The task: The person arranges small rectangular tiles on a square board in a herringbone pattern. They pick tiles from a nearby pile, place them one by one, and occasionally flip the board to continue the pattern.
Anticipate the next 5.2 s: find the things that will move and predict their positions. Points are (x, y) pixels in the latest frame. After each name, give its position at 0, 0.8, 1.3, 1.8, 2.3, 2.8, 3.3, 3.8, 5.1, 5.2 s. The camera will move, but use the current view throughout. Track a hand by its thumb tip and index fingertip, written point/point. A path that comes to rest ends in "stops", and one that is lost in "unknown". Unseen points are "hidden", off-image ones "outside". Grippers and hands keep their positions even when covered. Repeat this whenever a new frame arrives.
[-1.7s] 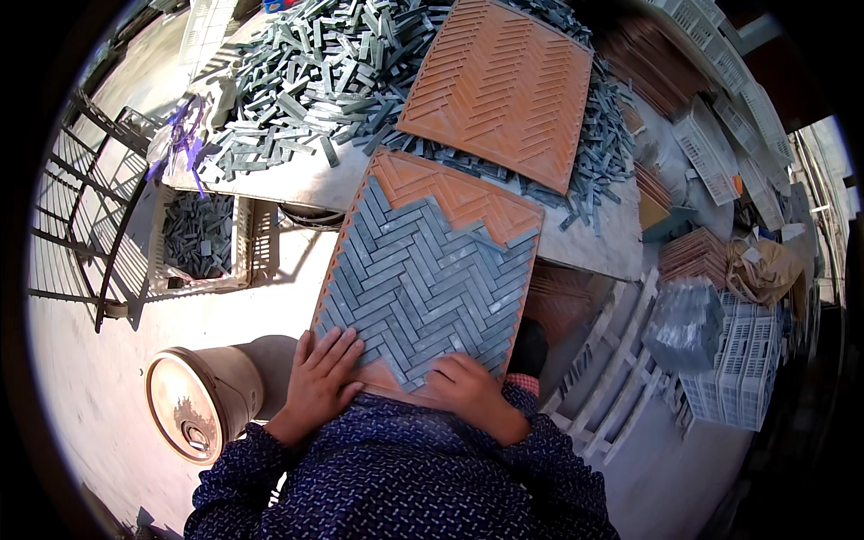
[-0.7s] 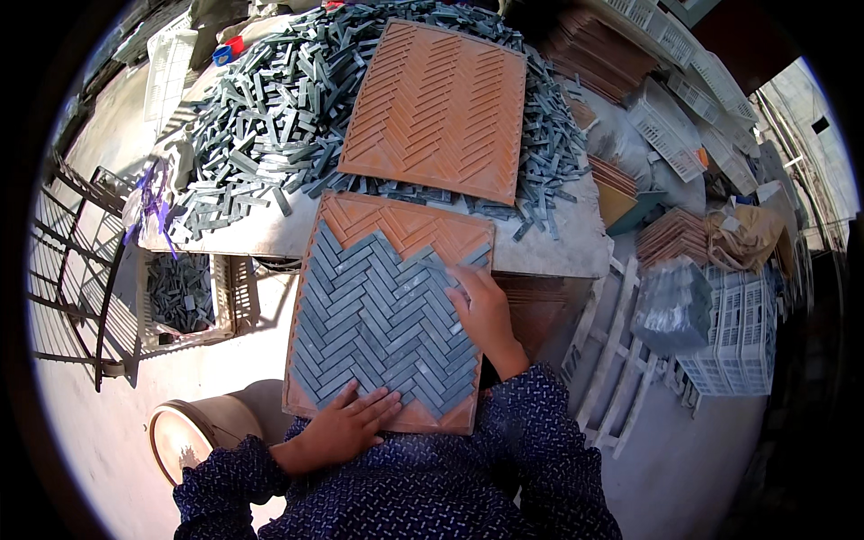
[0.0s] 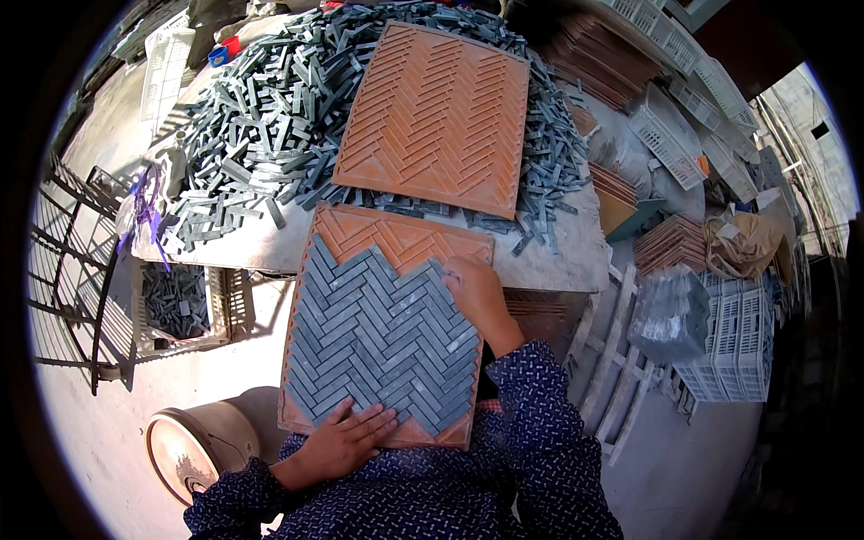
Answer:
small gray rectangular tile: (489, 266) (509, 263) (465, 426) (454, 427) stops
left hand: (377, 454)/(393, 423) (373, 453)/(389, 422) (370, 455)/(388, 421) (367, 453)/(388, 420) (419, 450)/(429, 402) (440, 309)/(440, 259) (437, 327)/(440, 274) unknown
right hand: (446, 279)/(448, 273) (502, 266)/(505, 256) (479, 419)/(476, 410) (451, 429)/(465, 414) (461, 389)/(462, 373) (450, 392)/(447, 380) (440, 395)/(443, 382) (449, 392)/(447, 381) (458, 392)/(454, 381) (458, 391)/(454, 380)

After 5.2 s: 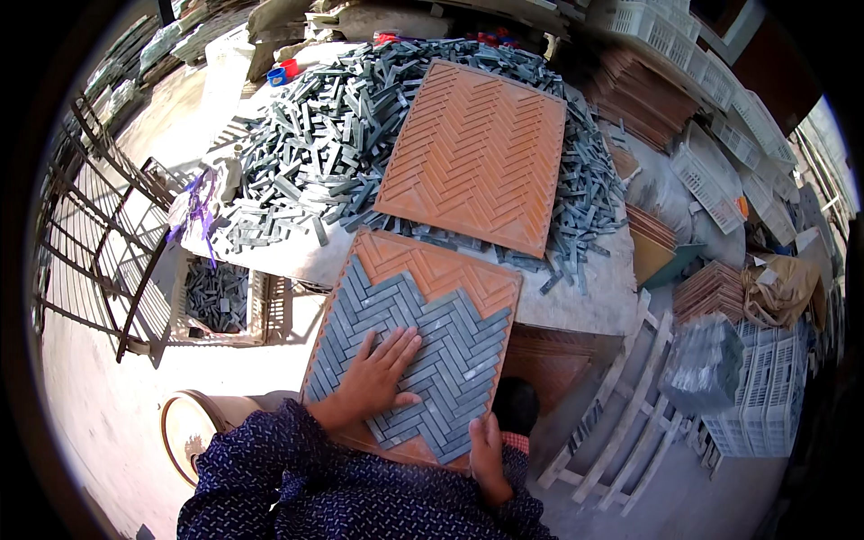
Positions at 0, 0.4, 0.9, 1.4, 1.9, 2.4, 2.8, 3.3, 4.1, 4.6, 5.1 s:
left hand: (422, 399)/(417, 339) (422, 402)/(419, 344) (380, 322)/(374, 276) (381, 317)/(377, 271) (403, 370)/(402, 319) (425, 457)/(438, 406) (424, 383)/(422, 326) (424, 382)/(423, 326) (395, 405)/(394, 352) (373, 394)/(375, 346) (334, 390)/(340, 354)
right hand: (473, 420)/(472, 409) (473, 419)/(472, 408) (474, 420)/(474, 406) (475, 420)/(472, 409) (475, 420)/(470, 407) (460, 423)/(462, 409) (464, 423)/(465, 406) (481, 417)/(467, 410) (484, 421)/(482, 415) (477, 428)/(481, 423) (471, 446)/(481, 430)

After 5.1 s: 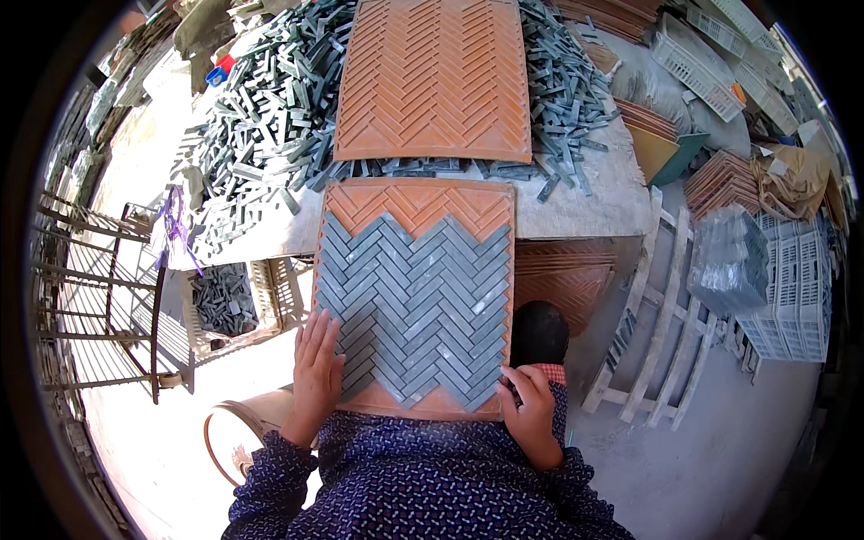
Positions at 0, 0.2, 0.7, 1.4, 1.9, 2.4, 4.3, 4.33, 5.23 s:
left hand: (344, 361)/(339, 322) (355, 399)/(354, 364) (364, 409)/(365, 374) (359, 378)/(360, 367) (355, 383)/(352, 377) (354, 402)/(351, 395) (418, 408)/(424, 368) (422, 412)/(432, 370) (449, 412)/(461, 386)
right hand: (498, 388)/(506, 368) (495, 389)/(503, 371) (497, 390)/(506, 371) (501, 385)/(507, 369) (507, 377)/(510, 367) (391, 366)/(394, 362) (508, 373)/(512, 360) (504, 376)/(508, 361) (490, 394)/(498, 376)

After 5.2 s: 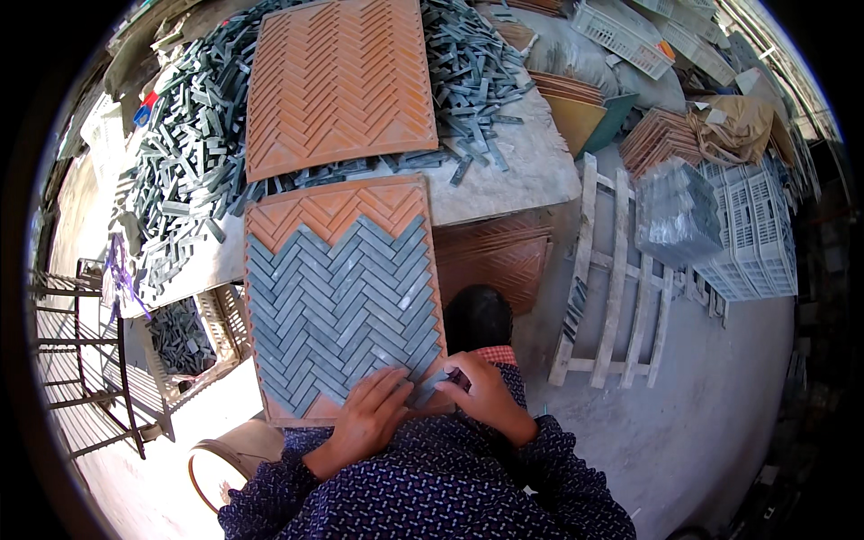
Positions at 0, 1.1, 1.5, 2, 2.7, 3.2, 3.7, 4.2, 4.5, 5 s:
small gray rectangular tile: (431, 386) (413, 393) hidden hidden hidden hidden hidden hidden hidden hidden
small bunch of gray tiles: hidden (403, 393) (374, 372) (393, 393) (372, 380) (389, 390) (394, 399) (370, 378) (405, 354) (495, 166)
left hand: (403, 412)/(408, 384) (413, 408)/(420, 393) (389, 383)/(393, 367) (395, 396)/(399, 382) (383, 383)/(387, 368) (400, 397)/(402, 378) (400, 397)/(400, 381) (382, 383)/(381, 362) (419, 359)/(415, 335) (472, 185)/(474, 161)
right hand: (440, 387)/(444, 368) (444, 364)/(448, 346) (434, 378)/(447, 364) (437, 346)/(447, 326) (439, 363)/(446, 348) (429, 333)/(440, 314) (426, 355)/(427, 339) (430, 335)/(441, 327) (444, 338)/(444, 321) (513, 348)/(515, 339)

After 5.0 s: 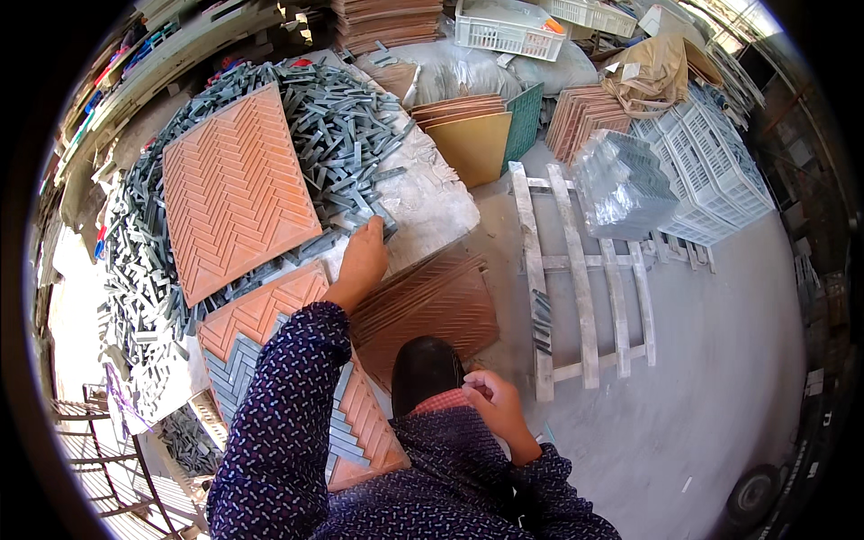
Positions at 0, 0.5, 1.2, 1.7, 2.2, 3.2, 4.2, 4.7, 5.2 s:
bunch of dark gray tiles: (541, 321) (541, 321) (541, 321) (539, 312) (540, 316) (560, 355) (548, 353) (482, 308) (337, 368)
left hand: (383, 247)/(378, 224) (396, 246)/(392, 205) (407, 294)/(412, 242) (423, 295)/(411, 240) (414, 302)/(412, 242) unknown
right hand: (465, 390)/(466, 380) (481, 370)/(481, 368) (536, 355)/(546, 340) (541, 321)/(538, 303) (539, 332)/(541, 310) (547, 367)/(560, 362) (535, 360)/(551, 355) (460, 329)/(475, 305) (489, 347)/(494, 340)

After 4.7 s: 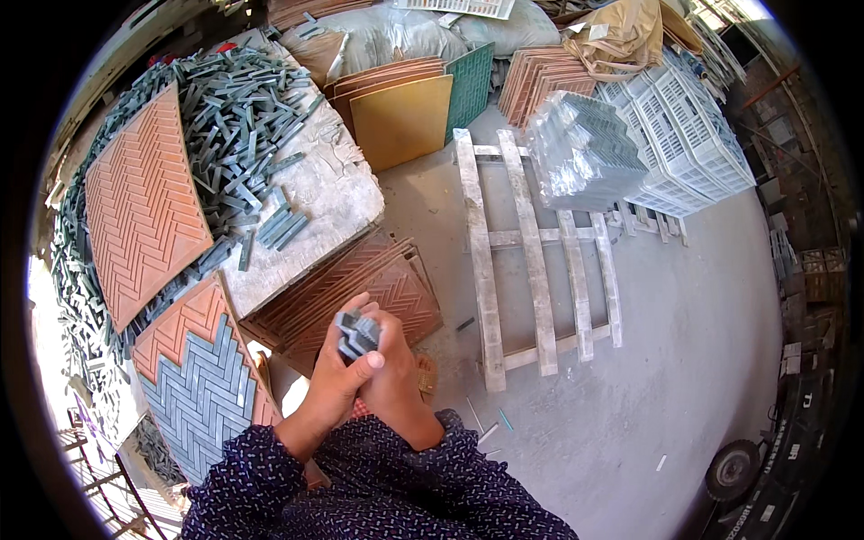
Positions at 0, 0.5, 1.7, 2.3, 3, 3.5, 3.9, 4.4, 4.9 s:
bunch of dark gray tiles: (358, 336) (225, 406) (206, 472) (267, 487) (282, 488) (298, 496) (299, 495) (304, 492) (310, 499)
small gray rectangular tile: (464, 324) (464, 324) (409, 353) (292, 478) (298, 478) (321, 494) (330, 484) (325, 490) (340, 499)
left hand: (371, 347)/(352, 296) (204, 387)/(235, 391) (185, 464)/(210, 461) (266, 494)/(275, 485) (283, 499)/(287, 487) (296, 509)/(305, 498) (296, 500)/(307, 495) (306, 499)/(316, 498) (309, 508)/(321, 501)
right hand: (357, 346)/(372, 317) (427, 338)/(433, 329) (418, 363)/(412, 353) (284, 478)/(275, 470) (288, 488)/(276, 484) (303, 490)/(305, 493) (331, 485)/(314, 472) (319, 488)/(311, 486) (340, 504)/(325, 491)

